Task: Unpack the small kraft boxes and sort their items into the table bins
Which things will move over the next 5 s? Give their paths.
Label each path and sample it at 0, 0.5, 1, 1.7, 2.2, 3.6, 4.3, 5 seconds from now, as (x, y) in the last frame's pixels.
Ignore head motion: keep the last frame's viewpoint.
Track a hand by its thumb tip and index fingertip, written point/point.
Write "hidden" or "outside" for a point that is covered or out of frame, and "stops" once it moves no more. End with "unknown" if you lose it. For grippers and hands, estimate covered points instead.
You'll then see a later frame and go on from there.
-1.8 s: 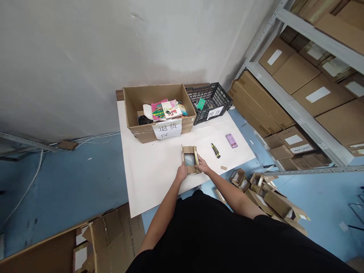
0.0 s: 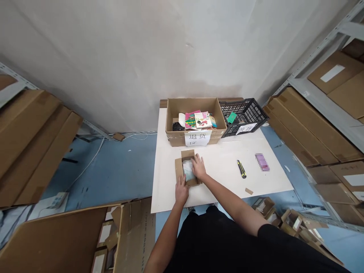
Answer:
small open kraft box: (188, 169) (187, 170) (188, 168) (189, 169) (180, 167) (167, 170) stops
white foam wrapping sheet: (188, 169) (186, 168) (187, 168) (188, 175) (195, 163) (213, 165) (212, 162) (237, 163)
small teal and white product box: hidden hidden hidden hidden (193, 165) (211, 165) (211, 165) (208, 165)
left hand: (188, 187)/(190, 187) (186, 187)/(189, 189) (186, 186)/(188, 189) (186, 186)/(188, 188) (175, 185)/(177, 185) (198, 180)/(199, 172) (197, 184)/(200, 176) (203, 173)/(204, 171)
right hand: (193, 168)/(190, 159) (191, 170)/(187, 167) (192, 169)/(192, 168) (188, 177)/(184, 167) (196, 161)/(193, 155) (227, 169)/(225, 168) (212, 165)/(210, 164) (213, 177)/(209, 166)

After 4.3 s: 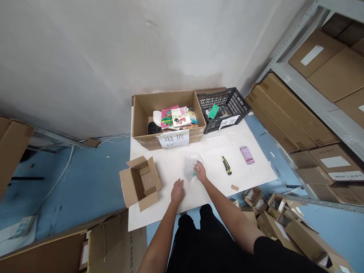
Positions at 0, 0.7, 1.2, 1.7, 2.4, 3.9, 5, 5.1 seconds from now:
white foam wrapping sheet: (193, 166) (219, 165) stops
small teal and white product box: (193, 171) (191, 168) (197, 170) (209, 154) (225, 136) (202, 130) (193, 123) (193, 123)
left hand: (181, 190)/(184, 180) (188, 176)/(188, 174) (193, 173)/(191, 170) (206, 165)/(199, 157) (227, 148)/(219, 135) (221, 143)/(209, 126) (183, 146)/(180, 143) (191, 162)/(190, 159)
right hand: (195, 167)/(194, 167) (198, 180)/(193, 169) (202, 178)/(198, 167) (216, 160)/(211, 151) (241, 146)/(235, 130) (219, 139)/(216, 131) (210, 137)/(211, 135) (211, 152)/(211, 148)

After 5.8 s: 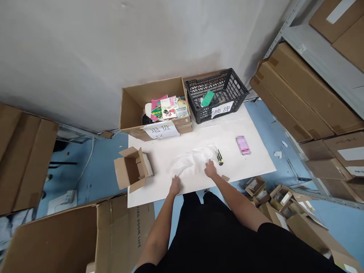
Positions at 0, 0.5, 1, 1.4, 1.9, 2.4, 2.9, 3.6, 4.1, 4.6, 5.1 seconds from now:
small open kraft box: (134, 168) (134, 168) (138, 169) (143, 167) (214, 163) (338, 251) (341, 270) hidden hidden hidden hidden
white foam wrapping sheet: (193, 162) (179, 162) (141, 166) (149, 166) (211, 161) (318, 237) hidden hidden hidden hidden hidden
left hand: (179, 187)/(180, 176) (177, 184)/(182, 177) (139, 190)/(139, 183) (138, 184)/(142, 182) (198, 185)/(201, 185) (313, 257)/(314, 259) (339, 271)/outside (223, 213)/(230, 203) (117, 253)/(112, 241) outside outside
right hand: (203, 170)/(203, 164) (182, 167)/(182, 161) (137, 180)/(137, 179) (153, 184)/(151, 175) (211, 190)/(211, 187) (312, 268)/(309, 261) outside (247, 213)/(255, 199) (129, 246)/(110, 238) outside (106, 270)/(94, 272)

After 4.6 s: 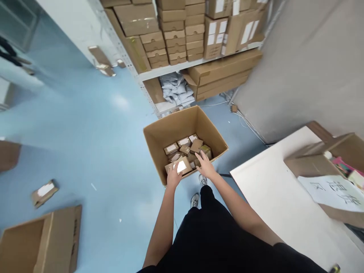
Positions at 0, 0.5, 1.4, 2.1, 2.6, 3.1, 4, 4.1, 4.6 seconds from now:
taped kraft box with white label: (178, 168) (179, 168) (181, 149) (279, 192) (279, 203) (298, 208) (304, 213) (306, 220) (309, 228)
yellow and black utility knife: (335, 268) (335, 268) (335, 268) (335, 268) (335, 268) (335, 268) (335, 260) (326, 259) (320, 245)
left hand: (181, 172)/(178, 162) (179, 180)/(170, 170) (177, 160)/(174, 148) (263, 191)/(272, 182) (264, 203)/(269, 193) (296, 199)/(299, 189) (296, 212)/(306, 199) (297, 218)/(309, 205) (298, 227)/(310, 210)
right hand: (198, 166)/(195, 152) (189, 168)/(183, 158) (191, 162)/(191, 146) (274, 209)/(288, 201) (274, 225)/(279, 216) (295, 221)/(296, 218) (337, 265)/(346, 264) (335, 269)/(341, 268) (323, 253)/(325, 249)

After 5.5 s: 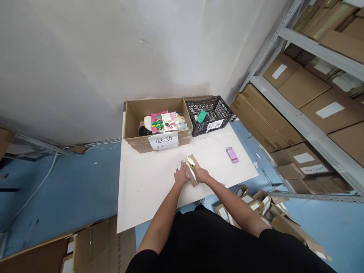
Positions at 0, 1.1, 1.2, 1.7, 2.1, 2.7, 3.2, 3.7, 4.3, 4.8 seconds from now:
taped kraft box with white label: (192, 170) (193, 173) (189, 174) (184, 171) (184, 171) (185, 171) (188, 171) (195, 168) (190, 171) (190, 169)
yellow and black utility knife: (195, 169) (207, 169) (202, 165) (204, 166) (202, 170) (204, 176) (196, 168) (208, 158) (205, 160) (206, 169)
left hand: (193, 180)/(186, 163) (195, 183)/(187, 170) (192, 183)/(183, 173) (188, 178)/(186, 169) (188, 177)/(186, 168) (188, 177)/(187, 169) (184, 174)/(179, 167) (189, 179)/(193, 168) (193, 178)/(191, 169) (193, 176)/(190, 168)
right hand: (196, 179)/(193, 168) (204, 172)/(209, 166) (200, 169)/(203, 162) (206, 168)/(205, 165) (203, 169)/(204, 173) (205, 176)/(207, 179) (193, 172)/(198, 170) (203, 162)/(208, 159) (206, 161)/(206, 159) (209, 170)/(207, 167)

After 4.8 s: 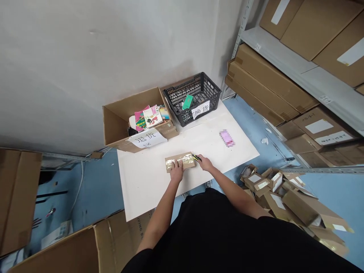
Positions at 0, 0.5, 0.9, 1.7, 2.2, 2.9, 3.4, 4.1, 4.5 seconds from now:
taped kraft box with white label: (180, 162) (182, 162) (182, 162) (181, 162) (182, 162) (185, 161) (172, 167) (146, 178) (142, 182)
yellow and black utility knife: (198, 159) (205, 160) (198, 156) (198, 160) (198, 157) (200, 164) (181, 163) (158, 174) (149, 180)
left hand: (184, 168)/(181, 161) (186, 166)/(182, 160) (187, 167)/(183, 160) (186, 166)/(183, 160) (187, 166)/(183, 160) (181, 168)/(178, 162) (166, 185)/(171, 173) (141, 193)/(142, 182) (142, 192)/(137, 173)
right hand: (198, 161)/(196, 157) (205, 162)/(204, 159) (199, 158)/(197, 154) (199, 162)/(198, 159) (199, 165)/(196, 155) (194, 164)/(198, 162) (179, 157)/(180, 160) (153, 171)/(155, 172) (144, 178)/(146, 178)

